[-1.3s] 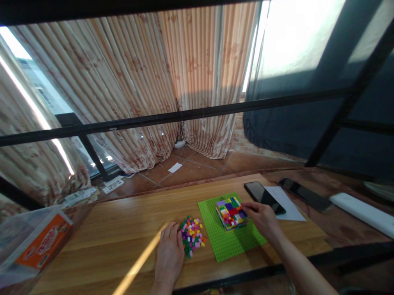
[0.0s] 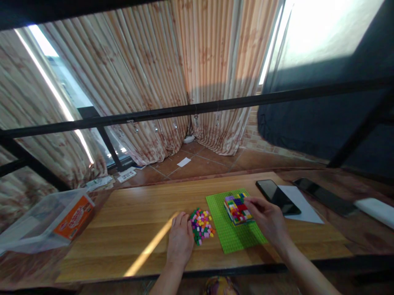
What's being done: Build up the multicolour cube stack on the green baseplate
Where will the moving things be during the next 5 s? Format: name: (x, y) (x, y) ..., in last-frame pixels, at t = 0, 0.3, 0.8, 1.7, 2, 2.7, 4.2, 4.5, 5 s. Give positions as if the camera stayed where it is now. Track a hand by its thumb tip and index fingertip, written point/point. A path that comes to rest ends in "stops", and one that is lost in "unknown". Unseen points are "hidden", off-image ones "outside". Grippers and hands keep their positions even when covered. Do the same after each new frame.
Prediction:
small red brick: hidden hidden (207, 227) (256, 204) (248, 205) (248, 204) hidden hidden hidden
right hand: (246, 202)/(243, 202) (219, 231)/(213, 237) (214, 232)/(206, 231) (258, 205)/(253, 205) (252, 206)/(249, 206) (250, 205)/(248, 205) (233, 215)/(231, 215) (215, 230)/(207, 234) (212, 232)/(208, 235)

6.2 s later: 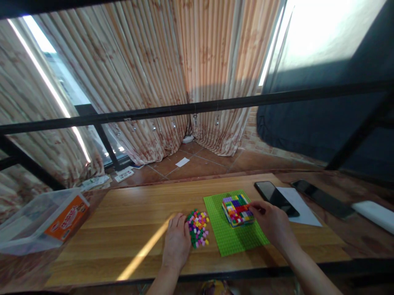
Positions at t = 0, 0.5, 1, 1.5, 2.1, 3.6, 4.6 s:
right hand: (252, 207)/(248, 208) (250, 207)/(248, 208) (250, 206)/(249, 206) (251, 206)/(249, 205) (249, 206)/(249, 203) (210, 224)/(205, 229) (210, 227)/(203, 226)

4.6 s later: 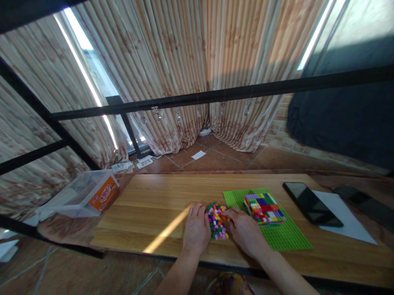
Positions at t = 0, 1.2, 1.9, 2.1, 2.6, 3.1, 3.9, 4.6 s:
small red brick: (224, 216) (280, 201) (278, 206) (278, 205) (279, 205) (278, 205) hidden hidden
right hand: (230, 220)/(222, 218) (281, 204)/(276, 201) (283, 207)/(276, 202) (283, 206)/(278, 202) (284, 204)/(279, 201) (282, 204)/(278, 199) (289, 199)/(288, 194) (228, 223)/(222, 225)

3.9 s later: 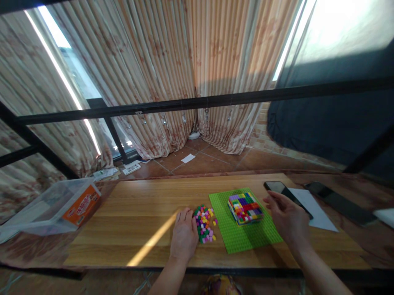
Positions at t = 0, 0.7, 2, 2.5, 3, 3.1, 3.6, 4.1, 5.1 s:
small red brick: hidden hidden (218, 215) (269, 209) (258, 209) (257, 208) (257, 208) (257, 208) hidden
right hand: (268, 198)/(267, 193) (215, 226)/(209, 228) (219, 218)/(215, 220) (272, 211)/(269, 211) (260, 208)/(259, 210) (259, 208)/(259, 211) (260, 207)/(259, 212) (261, 208)/(260, 211) (209, 216)/(206, 218)

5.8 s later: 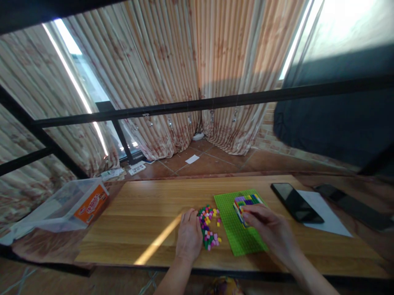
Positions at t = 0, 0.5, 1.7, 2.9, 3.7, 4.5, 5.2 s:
small red brick: (243, 211) (274, 208) (261, 211) (262, 209) hidden hidden hidden
right hand: (244, 214)/(241, 211) (276, 209)/(273, 205) (264, 209)/(262, 211) (261, 207)/(260, 208) (218, 219)/(211, 219) (208, 211)/(206, 217) (261, 205)/(260, 205)

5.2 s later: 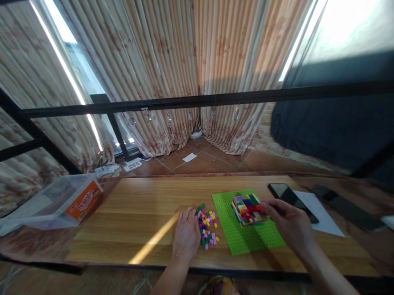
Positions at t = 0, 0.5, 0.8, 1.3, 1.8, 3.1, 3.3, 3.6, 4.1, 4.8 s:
left hand: (195, 218)/(197, 211) (195, 218)/(197, 211) (195, 218)/(197, 211) (194, 218)/(197, 211) (194, 218)/(197, 211) (193, 224)/(199, 210) (195, 224)/(202, 211) (211, 238)/(206, 213) (211, 243)/(207, 212) (210, 242)/(207, 213)
right hand: (260, 205)/(258, 205) (260, 209)/(259, 211) (259, 208)/(259, 210) (257, 208)/(259, 209) (267, 198)/(266, 201) (210, 212)/(201, 206) (211, 220)/(205, 220) (211, 221)/(207, 227) (212, 223)/(205, 225) (206, 219)/(203, 224)

